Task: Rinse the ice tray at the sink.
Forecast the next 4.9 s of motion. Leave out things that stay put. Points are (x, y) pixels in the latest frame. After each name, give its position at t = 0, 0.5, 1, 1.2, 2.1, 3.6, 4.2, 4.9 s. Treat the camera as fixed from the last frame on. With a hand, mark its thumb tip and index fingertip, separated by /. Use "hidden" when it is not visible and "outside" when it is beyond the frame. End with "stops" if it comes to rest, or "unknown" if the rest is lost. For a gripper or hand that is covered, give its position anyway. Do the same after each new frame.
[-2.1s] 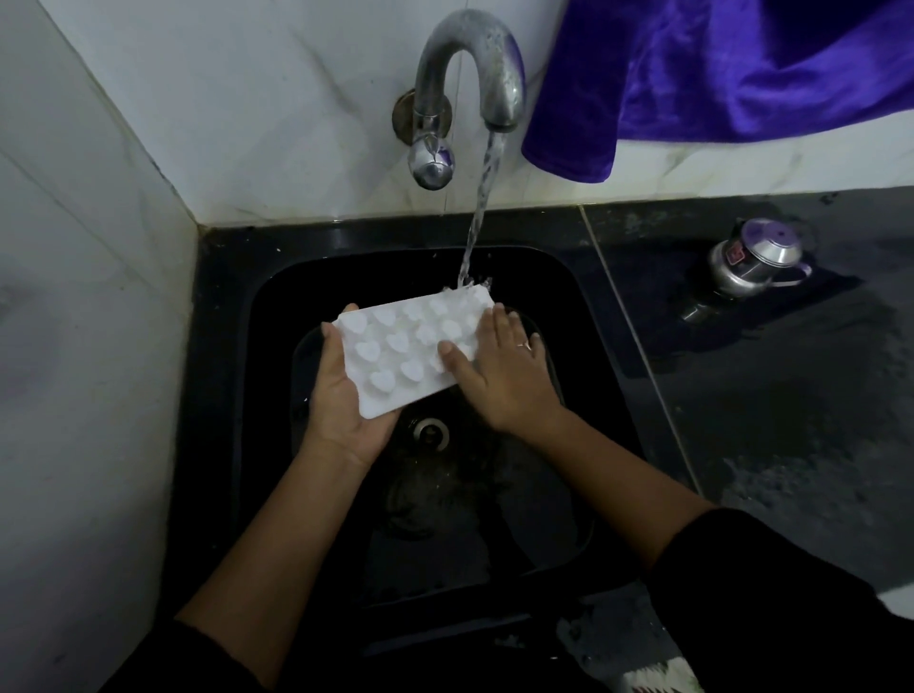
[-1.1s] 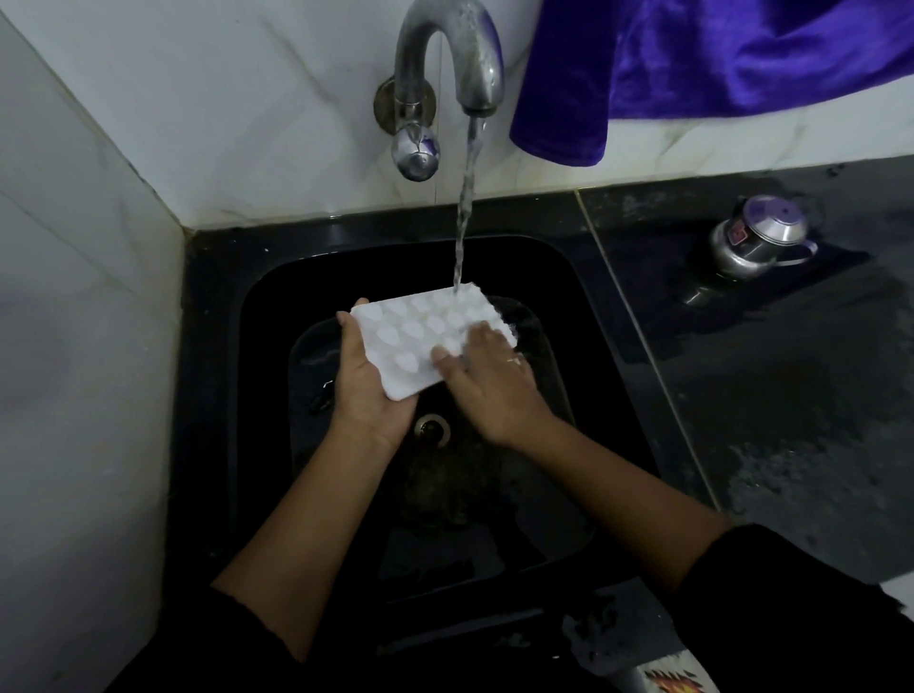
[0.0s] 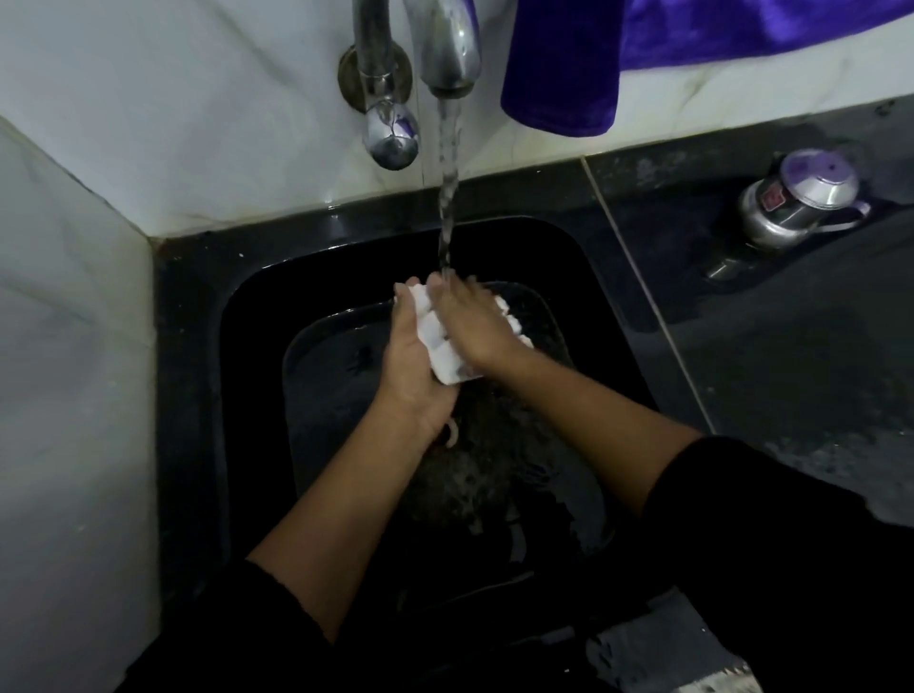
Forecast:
white ice tray: (460, 336) (473, 345) (460, 329) (453, 346) (403, 363) (398, 350) (432, 356) (416, 356)
left hand: (410, 286)/(459, 287) (408, 290)/(469, 297) (410, 280)/(433, 284) (408, 303)/(427, 301) (293, 351)/(343, 324) (245, 362)/(319, 343) (418, 359)/(402, 327) (404, 371)/(366, 322)
right hand: (419, 293)/(438, 284) (434, 308)/(451, 296) (403, 311)/(424, 293) (455, 274)/(482, 273) (434, 275)/(456, 294) (490, 297)/(475, 315) (460, 314)/(453, 340) (448, 279)/(443, 313)

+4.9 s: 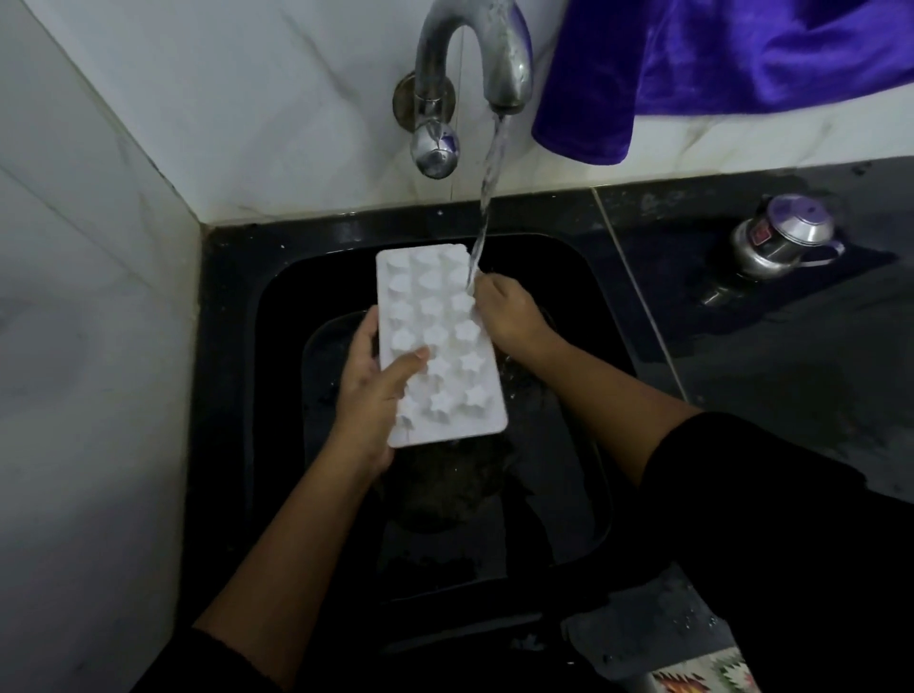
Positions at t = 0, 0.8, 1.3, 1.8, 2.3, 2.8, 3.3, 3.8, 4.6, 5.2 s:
white ice tray: (438, 343) (419, 334) (469, 348) (471, 331) (506, 315) (489, 330) (503, 316) (495, 359) (464, 347) (459, 321)
left hand: (428, 353)/(397, 309) (417, 342)/(386, 305) (459, 352)/(434, 316) (444, 308)/(452, 300) (448, 298)/(444, 276) (446, 310)/(435, 289) (450, 303)/(454, 289) (432, 274)/(451, 296) (381, 313)/(389, 315) (380, 341)/(397, 338)
right hand: (471, 278)/(465, 307) (462, 309)/(462, 334) (503, 304)/(493, 325) (498, 305)/(487, 332) (531, 308)/(514, 320) (522, 303)/(506, 328) (531, 299)/(524, 320) (521, 339)/(518, 352) (535, 312)/(520, 332) (535, 283)/(521, 283)

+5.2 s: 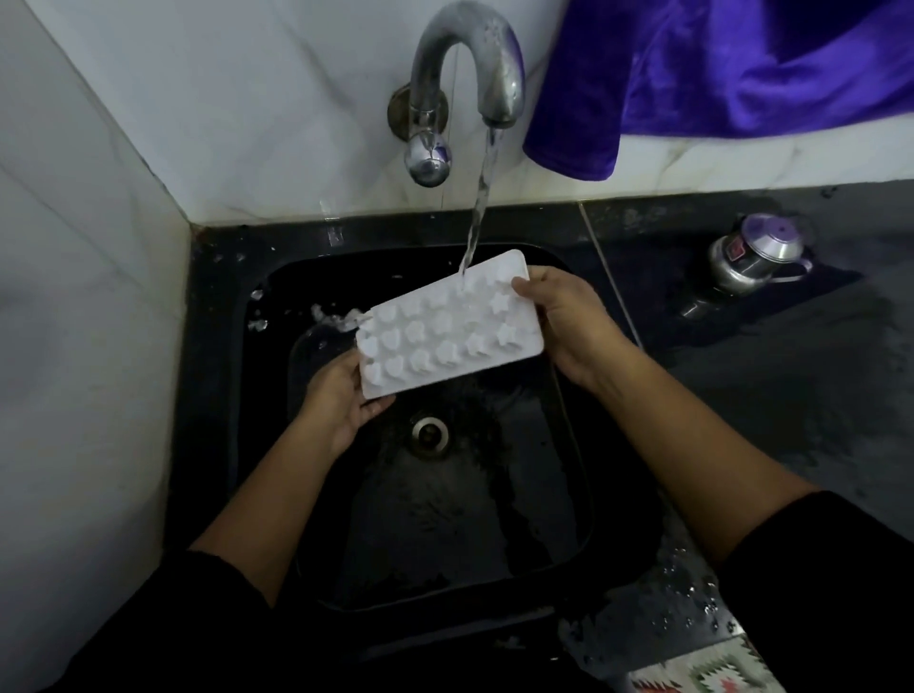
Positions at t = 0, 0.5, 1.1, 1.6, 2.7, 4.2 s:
white ice tray: (448, 326) (431, 313) (464, 316) (456, 311) (413, 318) (418, 293)
left hand: (369, 344)/(387, 341) (338, 273)/(366, 271) (349, 337)/(389, 347) (354, 305)/(362, 284) (266, 285)/(331, 292) (249, 266)/(325, 269)
right hand: (523, 290)/(509, 291) (515, 336)/(498, 326) (559, 266)/(530, 260) (554, 339)/(544, 309) (502, 341)/(494, 344) (513, 316)/(503, 315)

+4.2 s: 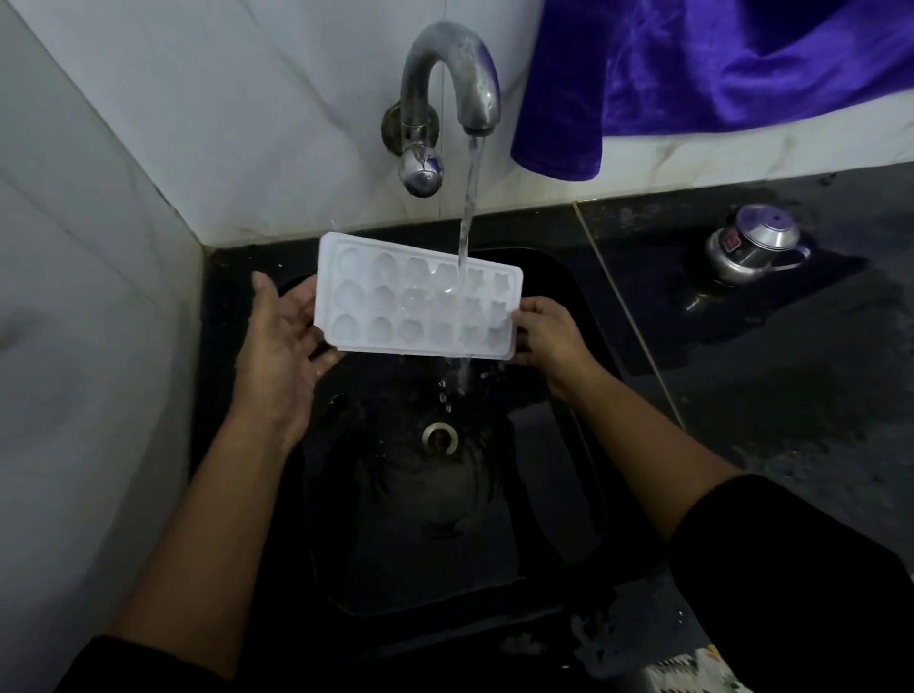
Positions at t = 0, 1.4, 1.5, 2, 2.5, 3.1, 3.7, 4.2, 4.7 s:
white ice tray: (417, 299) (383, 342) (375, 350) (391, 370) (394, 374) (420, 338) (430, 365) (427, 370) (441, 419)
left hand: (255, 280)/(327, 281) (286, 358)/(294, 353) (277, 366)/(286, 361) (293, 390)/(306, 383) (296, 376)/(314, 366) (259, 329)/(297, 314) (313, 372)/(314, 344) (314, 394)/(316, 370) (352, 411)/(359, 402)
right hand: (511, 318)/(502, 317) (471, 285)/(466, 302) (458, 234)/(452, 258) (437, 163)/(428, 193) (482, 296)/(461, 324) (543, 267)/(517, 272) (557, 301)/(541, 300) (529, 342)/(522, 330) (530, 380)/(516, 391)

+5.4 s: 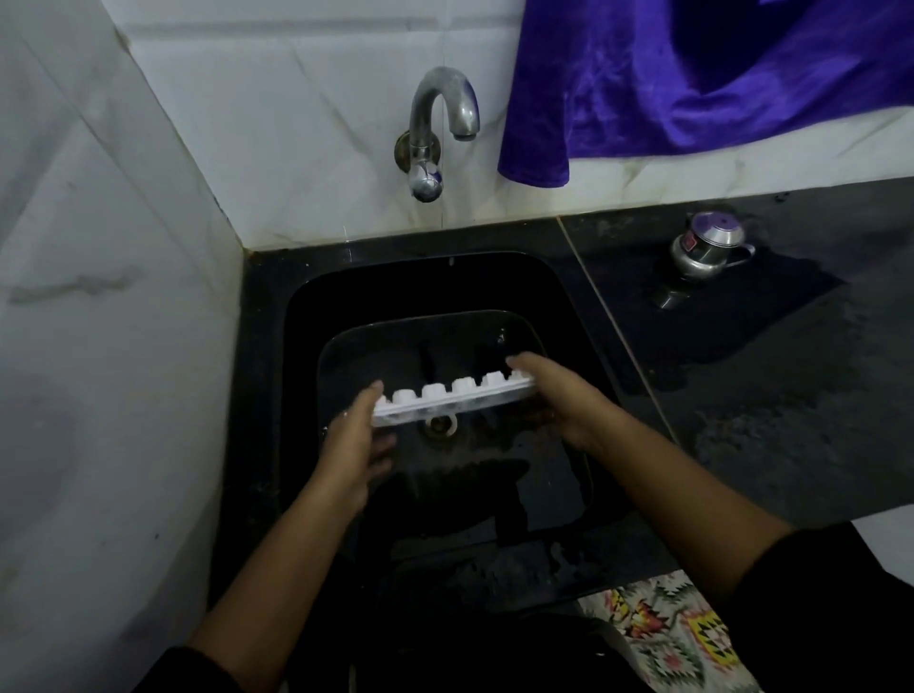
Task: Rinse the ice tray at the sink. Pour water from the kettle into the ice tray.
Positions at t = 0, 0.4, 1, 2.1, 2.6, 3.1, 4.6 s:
white ice tray: (448, 399) (447, 399) (475, 383) (764, 339) stops
small steel kettle: (708, 246) (708, 246) (708, 246) (708, 246) (708, 246) (709, 246) (894, 272)
left hand: (377, 375)/(386, 382) (376, 377)/(383, 379) (388, 361)/(411, 387) (737, 360)/(688, 359) (753, 366)/(687, 343) (744, 369)/(684, 346) (765, 372)/(689, 342)
right hand: (504, 351)/(501, 368) (504, 352)/(502, 365) (538, 366)/(543, 368) (820, 327)/(802, 323) (800, 292)/(787, 286) (740, 247)/(737, 266) (912, 230)/outside

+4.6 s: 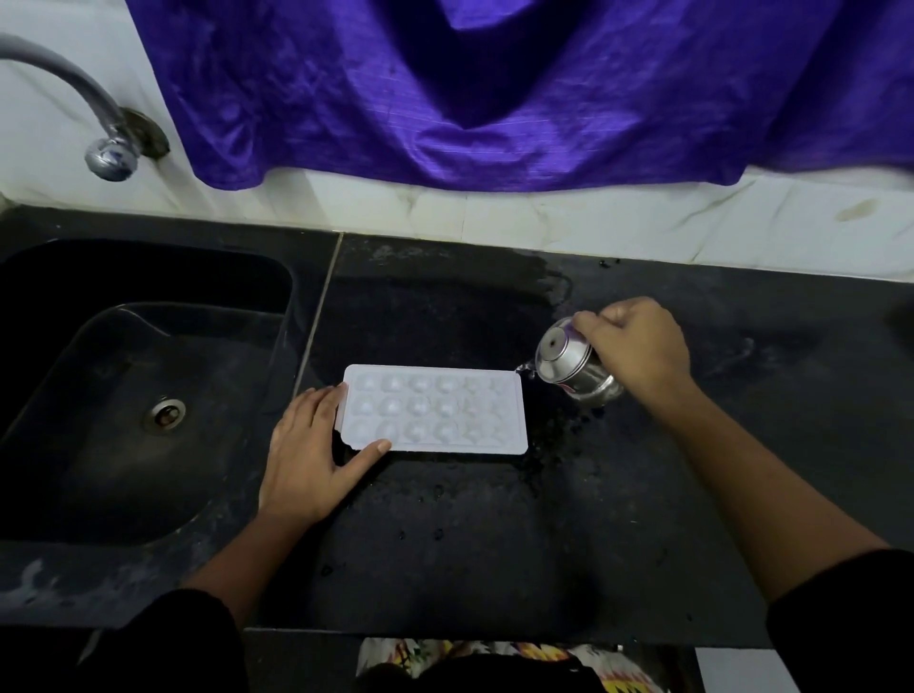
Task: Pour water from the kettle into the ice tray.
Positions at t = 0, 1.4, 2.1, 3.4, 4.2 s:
small steel kettle: (576, 360) (555, 352) (530, 342) (498, 335) (498, 319)
right hand: (583, 313)/(608, 352) (559, 301)/(575, 333) (529, 291)/(552, 325) (483, 285)/(511, 318) (511, 272)/(519, 294)

